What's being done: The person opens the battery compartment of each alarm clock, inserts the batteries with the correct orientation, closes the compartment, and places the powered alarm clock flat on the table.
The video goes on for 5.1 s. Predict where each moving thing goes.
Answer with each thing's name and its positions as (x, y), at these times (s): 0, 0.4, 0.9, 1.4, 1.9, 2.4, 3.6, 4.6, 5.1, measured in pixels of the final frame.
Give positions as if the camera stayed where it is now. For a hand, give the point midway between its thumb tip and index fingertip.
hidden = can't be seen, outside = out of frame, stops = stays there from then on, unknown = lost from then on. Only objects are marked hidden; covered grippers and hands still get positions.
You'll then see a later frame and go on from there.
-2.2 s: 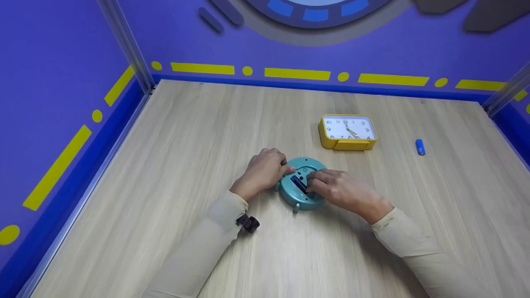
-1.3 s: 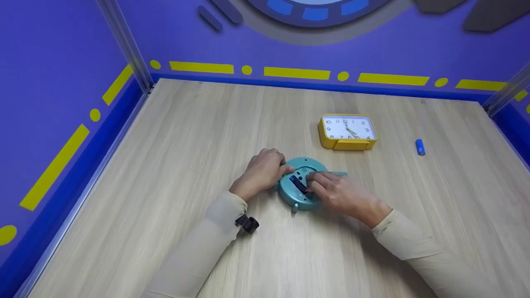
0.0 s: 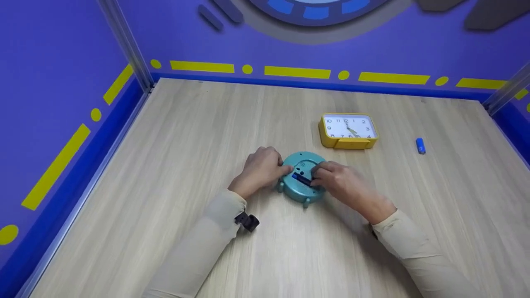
right hand: (314, 186) (322, 176) (328, 171) (328, 172) (327, 174) (327, 173) (327, 174) (342, 179) (349, 173)

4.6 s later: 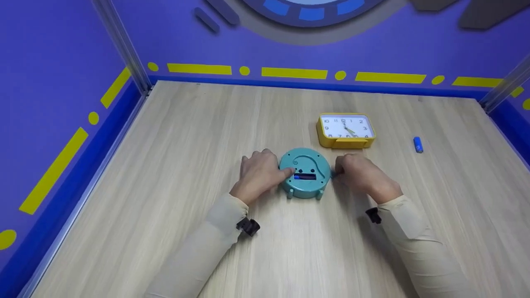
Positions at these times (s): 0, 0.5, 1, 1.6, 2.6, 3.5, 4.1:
teal battery cover: (335, 174) (338, 168) (327, 167) (306, 173) (300, 178) stops
right hand: (340, 179) (347, 173) (332, 172) (315, 179) (307, 182) stops

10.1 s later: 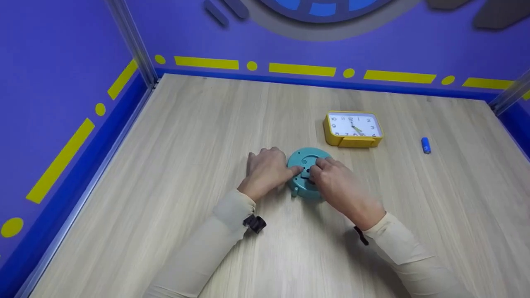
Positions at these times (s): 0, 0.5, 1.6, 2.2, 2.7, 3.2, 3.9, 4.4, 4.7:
right hand: (316, 180) (318, 180) (334, 178) (333, 177) (332, 177) (335, 173) stops

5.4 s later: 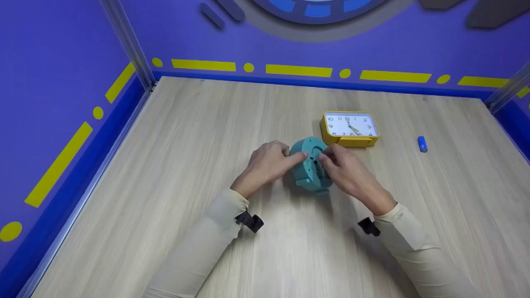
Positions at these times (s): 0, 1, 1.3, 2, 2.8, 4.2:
left hand: (298, 163) (306, 156) (307, 153) (303, 166) (302, 171) (295, 168)
right hand: (324, 159) (325, 156) (326, 154) (329, 152) (344, 144) (339, 168)

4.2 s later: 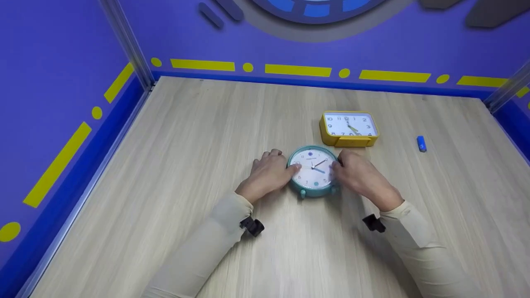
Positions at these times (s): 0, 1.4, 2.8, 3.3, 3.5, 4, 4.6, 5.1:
round teal alarm clock: (313, 171) (305, 169) (279, 146) (274, 136) (273, 133) stops
left hand: (294, 168) (286, 165) (261, 144) (256, 134) (255, 131) stops
right hand: (339, 168) (331, 172) (304, 148) (298, 137) (296, 134) stops

